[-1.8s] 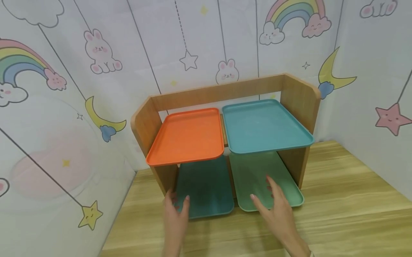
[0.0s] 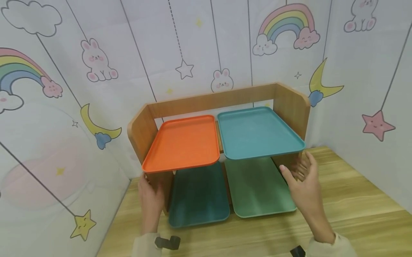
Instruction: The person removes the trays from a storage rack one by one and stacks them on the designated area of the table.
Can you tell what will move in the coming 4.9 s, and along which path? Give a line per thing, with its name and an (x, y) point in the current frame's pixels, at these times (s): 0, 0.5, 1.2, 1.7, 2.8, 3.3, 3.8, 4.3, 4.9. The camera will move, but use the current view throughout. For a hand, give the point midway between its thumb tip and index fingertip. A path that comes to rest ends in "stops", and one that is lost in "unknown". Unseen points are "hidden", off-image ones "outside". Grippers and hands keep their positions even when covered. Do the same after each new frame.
light blue plastic tray: (257, 132) (257, 132) (258, 133) (258, 133) (257, 136) (259, 137) (260, 139) (264, 139) (264, 141)
right hand: (290, 158) (297, 147) (293, 143) (293, 142) (293, 147) (297, 149) (300, 151) (307, 152) (309, 152)

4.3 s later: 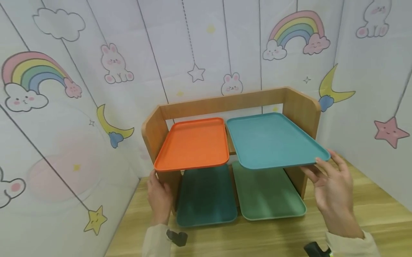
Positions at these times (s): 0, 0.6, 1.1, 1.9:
light blue plastic tray: (274, 140) (273, 141) (273, 142) (271, 148)

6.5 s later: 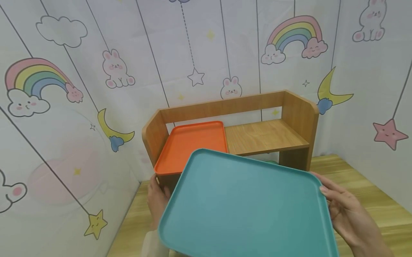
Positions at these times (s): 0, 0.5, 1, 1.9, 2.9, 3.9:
light blue plastic tray: hidden (250, 224) (251, 231) (251, 236) (251, 241) (247, 245)

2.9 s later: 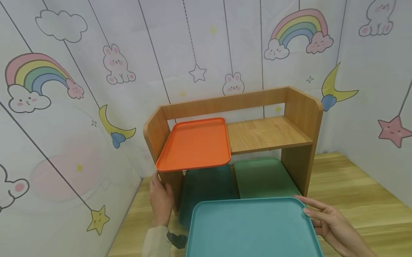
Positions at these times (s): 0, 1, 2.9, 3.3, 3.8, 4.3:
light blue plastic tray: (252, 238) (249, 243) hidden (244, 248) stops
right hand: (297, 202) (289, 211) unknown

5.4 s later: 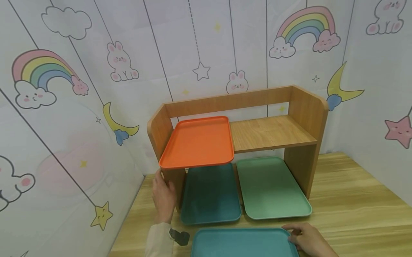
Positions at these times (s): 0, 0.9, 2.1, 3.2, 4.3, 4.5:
right hand: (280, 232) (281, 224) (270, 191) (255, 169) (239, 157) (237, 156)

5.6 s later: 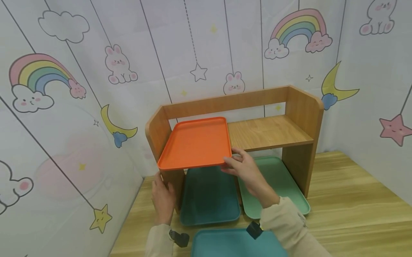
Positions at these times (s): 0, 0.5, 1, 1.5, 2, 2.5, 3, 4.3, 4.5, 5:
orange plastic tray: (198, 143) (197, 143) (198, 143) (199, 144) (201, 146) (204, 148) (208, 150) (212, 155) (213, 155) (214, 159)
right hand: (223, 152) (221, 151) (224, 151) (227, 152) (230, 155) (236, 156) (240, 158) (252, 162) (253, 163) (258, 164)

